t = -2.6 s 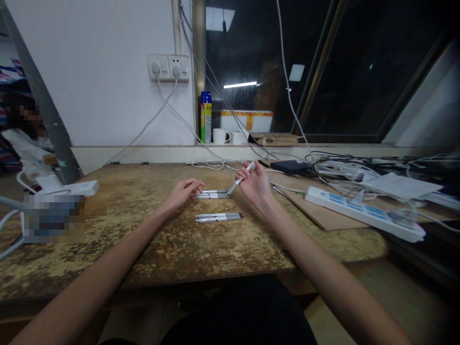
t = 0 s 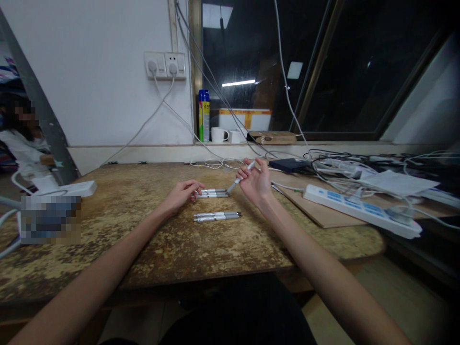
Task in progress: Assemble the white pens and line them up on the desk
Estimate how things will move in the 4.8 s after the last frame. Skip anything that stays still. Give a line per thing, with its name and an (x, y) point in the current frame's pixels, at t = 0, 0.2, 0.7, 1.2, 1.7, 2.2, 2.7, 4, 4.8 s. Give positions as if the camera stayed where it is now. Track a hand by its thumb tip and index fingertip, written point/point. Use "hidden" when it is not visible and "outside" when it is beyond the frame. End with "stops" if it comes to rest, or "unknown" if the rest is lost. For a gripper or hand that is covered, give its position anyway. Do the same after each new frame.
white pen with grey grip: (240, 177) (240, 178) (239, 178) (223, 178) (212, 192) (212, 209) (218, 212) stops
left hand: (202, 185)/(204, 189) (202, 185)/(205, 190) (202, 185)/(205, 190) (204, 182)/(206, 180) (207, 191)/(204, 196) (204, 210)/(203, 212) (203, 200)/(204, 203) (202, 199)/(205, 197) (203, 191)/(203, 195)
right hand: (255, 158)/(251, 162) (253, 159)/(250, 162) (253, 158)/(249, 162) (220, 175)/(220, 173) (217, 188)/(220, 196) (220, 211)/(220, 213) (239, 196)/(233, 200) (251, 215)/(248, 214) (224, 191)/(223, 191)

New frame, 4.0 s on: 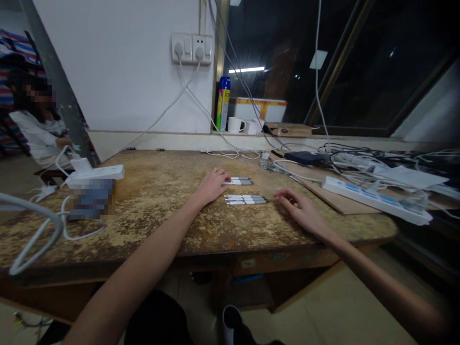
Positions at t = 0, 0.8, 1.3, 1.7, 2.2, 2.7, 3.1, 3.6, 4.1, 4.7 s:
left hand: (229, 185)/(231, 184) (232, 177)/(231, 181) (243, 180)/(239, 181) (240, 178)/(235, 182) (241, 177)/(236, 183) (242, 180)/(238, 187) (243, 180)/(236, 189) (241, 180)/(236, 190) (241, 179)/(237, 189) (242, 179)/(247, 176)
right hand: (281, 200)/(275, 200) (251, 179)/(248, 179) (256, 180)/(254, 185) (258, 182)/(252, 184) (250, 178)/(247, 180) (249, 178)/(247, 182) (250, 179)/(247, 182) (249, 179)/(248, 180) (250, 179)/(248, 178) (254, 174)/(251, 173)

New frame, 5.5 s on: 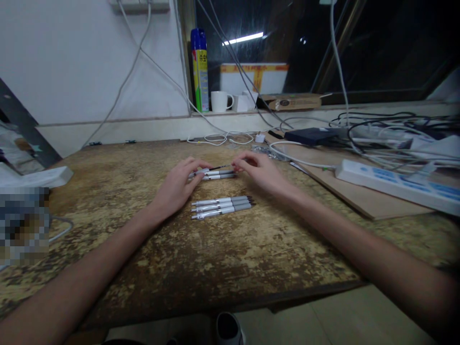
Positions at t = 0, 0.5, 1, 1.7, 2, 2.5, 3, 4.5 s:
white pen with grey grip: (204, 171) (205, 171) (188, 168) (187, 169) (187, 169) (188, 169) (189, 167) (205, 172)
left hand: (205, 173)/(214, 170) (207, 174)/(216, 169) (193, 169)/(195, 165) (192, 170)/(195, 167) (193, 170)/(195, 167) (193, 170)/(196, 167) (194, 167)/(198, 167) (206, 172)/(211, 171)
right hand: (235, 162)/(233, 168) (227, 165)/(228, 174) (236, 160)/(236, 166) (234, 162)/(235, 161) (233, 162)/(234, 160) (235, 158)/(235, 161) (240, 154)/(237, 164) (230, 163)/(231, 172)

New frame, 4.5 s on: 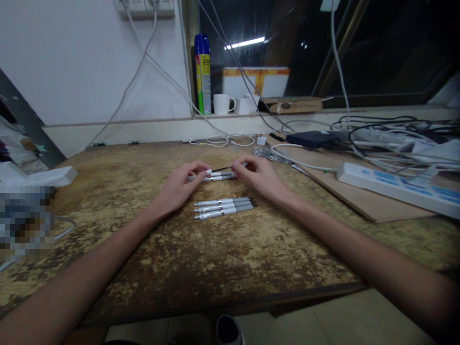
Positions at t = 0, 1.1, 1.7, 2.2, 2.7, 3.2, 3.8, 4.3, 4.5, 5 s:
white pen with grey grip: (208, 172) (208, 174) (217, 174) (218, 176) stops
left hand: (208, 173)/(213, 172) (210, 176)/(212, 173) (214, 178)/(219, 176) (218, 180)/(223, 176) (219, 181)/(224, 177) (218, 183)/(223, 177) (219, 182)/(225, 178) stops
right hand: (233, 164)/(234, 173) (240, 163)/(236, 163) (230, 172)/(228, 168) (226, 170)/(225, 172) (229, 170)/(223, 173) (227, 174)/(222, 171) stops

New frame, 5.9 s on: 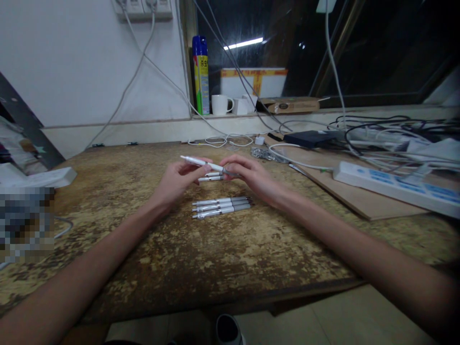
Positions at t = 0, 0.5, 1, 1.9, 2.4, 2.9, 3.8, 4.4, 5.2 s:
white pen with grey grip: (211, 165) (225, 166) (247, 165) (253, 160) (251, 163) (252, 163) (253, 161) (217, 176) (218, 196)
left hand: (210, 168)/(212, 166) (223, 175)/(224, 186) (203, 164)/(213, 175) (206, 167)/(214, 178) (206, 168)/(214, 180) (207, 168)/(215, 180) (208, 168)/(216, 181) (220, 179)/(221, 173) (204, 199)/(203, 202)
right hand: (225, 170)/(220, 169) (223, 160)/(219, 166) (266, 126)/(251, 142) (273, 124)/(266, 140) (270, 129)/(268, 138) (270, 126)/(263, 138) (272, 120)/(259, 137) (220, 179)/(221, 177) (228, 199)/(229, 198)

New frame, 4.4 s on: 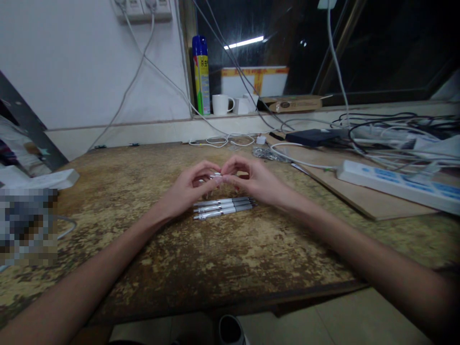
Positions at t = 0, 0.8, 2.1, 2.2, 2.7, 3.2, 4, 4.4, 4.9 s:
white pen with grey grip: (218, 176) (219, 197) stops
white pen with grey grip: (217, 179) (217, 179) (217, 179) (216, 179) (215, 180) (211, 181) (227, 180) (224, 176) (215, 177)
left hand: (221, 179)/(222, 174) (206, 200)/(205, 202) (195, 181)/(198, 180) (194, 182)/(198, 181) (200, 185)/(202, 183) (205, 186)/(207, 183) (224, 185)/(227, 181) (221, 177)/(220, 190) (210, 178)/(215, 180)
right hand: (221, 179)/(222, 178) (229, 200)/(231, 198) (242, 178)/(237, 177) (241, 179)/(236, 177) (237, 178)/(236, 178) (232, 176)/(232, 180) (243, 185)/(235, 193) (239, 180)/(230, 180) (227, 182)/(225, 177)

